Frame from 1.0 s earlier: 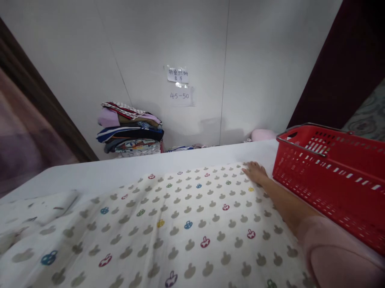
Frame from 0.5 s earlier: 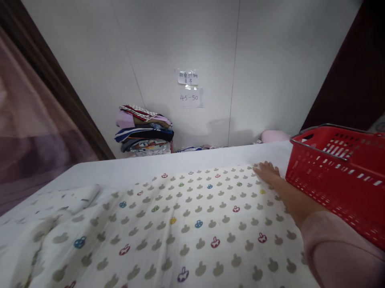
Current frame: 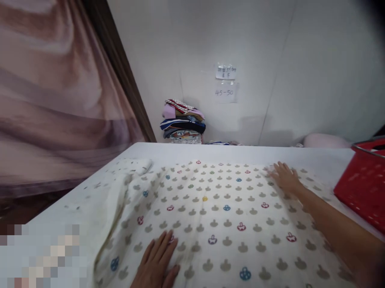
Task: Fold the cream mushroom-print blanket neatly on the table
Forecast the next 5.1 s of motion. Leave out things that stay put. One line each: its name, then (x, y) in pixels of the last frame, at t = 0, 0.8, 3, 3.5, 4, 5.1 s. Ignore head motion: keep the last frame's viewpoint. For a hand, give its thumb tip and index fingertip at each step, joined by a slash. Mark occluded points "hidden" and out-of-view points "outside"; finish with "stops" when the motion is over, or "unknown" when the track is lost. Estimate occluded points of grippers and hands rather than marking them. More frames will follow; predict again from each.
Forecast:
cream mushroom-print blanket: (205, 204) (205, 204) (214, 213) (203, 206) (204, 199) (201, 201)
left hand: (171, 266)/(177, 241) (177, 263)/(178, 239) outside (84, 242)/(83, 234) (95, 206)/(97, 202) (110, 203)/(111, 192)
right hand: (271, 177)/(271, 170) (329, 253)/(323, 234) unknown

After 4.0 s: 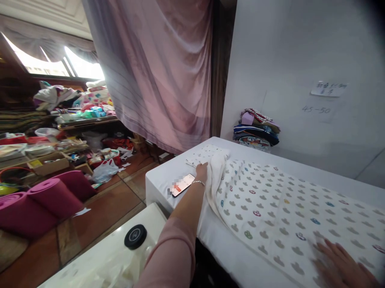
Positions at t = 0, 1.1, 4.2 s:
cream mushroom-print blanket: (274, 198) (271, 195) (319, 234)
left hand: (206, 162)/(205, 161) (221, 163)/(220, 157) (246, 265)/(270, 263)
right hand: (321, 267)/(315, 244) (228, 168)/(225, 164) (332, 191)/(330, 193)

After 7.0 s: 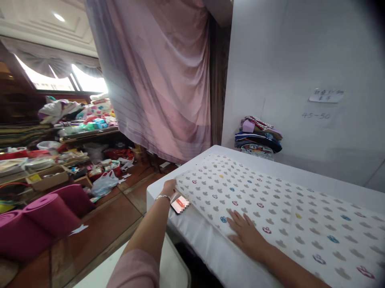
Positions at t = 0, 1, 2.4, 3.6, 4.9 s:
cream mushroom-print blanket: (283, 206) (381, 256) outside outside outside
left hand: (178, 181)/(177, 180) outside (320, 277)/(329, 279) outside outside

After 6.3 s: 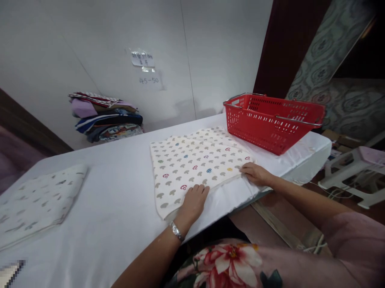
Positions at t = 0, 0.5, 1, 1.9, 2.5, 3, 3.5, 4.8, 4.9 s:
cream mushroom-print blanket: (197, 162) (197, 161) (197, 160) (187, 126) (147, 153) (147, 165) stops
left hand: (200, 196)/(208, 190) (169, 198)/(164, 192) (169, 202)/(156, 195) unknown
right hand: (245, 174)/(239, 173) (249, 160)/(254, 153) unknown

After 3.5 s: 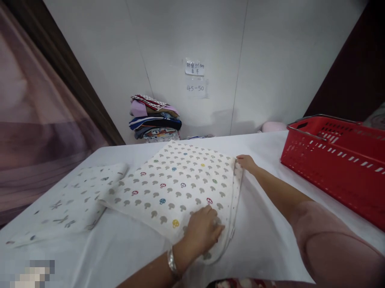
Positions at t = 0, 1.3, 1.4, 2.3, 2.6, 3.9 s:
left hand: (220, 225)/(215, 221) (231, 213)/(226, 204) (230, 212)/(225, 204) (225, 213)/(230, 207) (223, 207)/(227, 205) (231, 217)/(230, 206)

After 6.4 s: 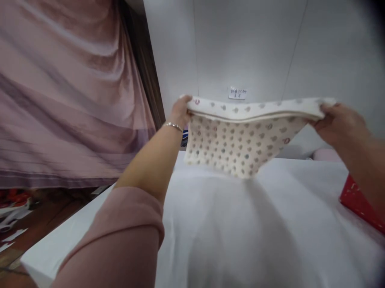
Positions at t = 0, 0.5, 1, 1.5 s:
cream mushroom-print blanket: (241, 134) (238, 186) (239, 205) (239, 209)
left hand: (190, 101)/(192, 100) (195, 198)/(194, 195) (186, 227)/(183, 224) (222, 263)/(223, 251)
right hand: (318, 110)/(312, 103) (308, 226)/(311, 224) (322, 271)/(323, 262) (274, 279)/(266, 266)

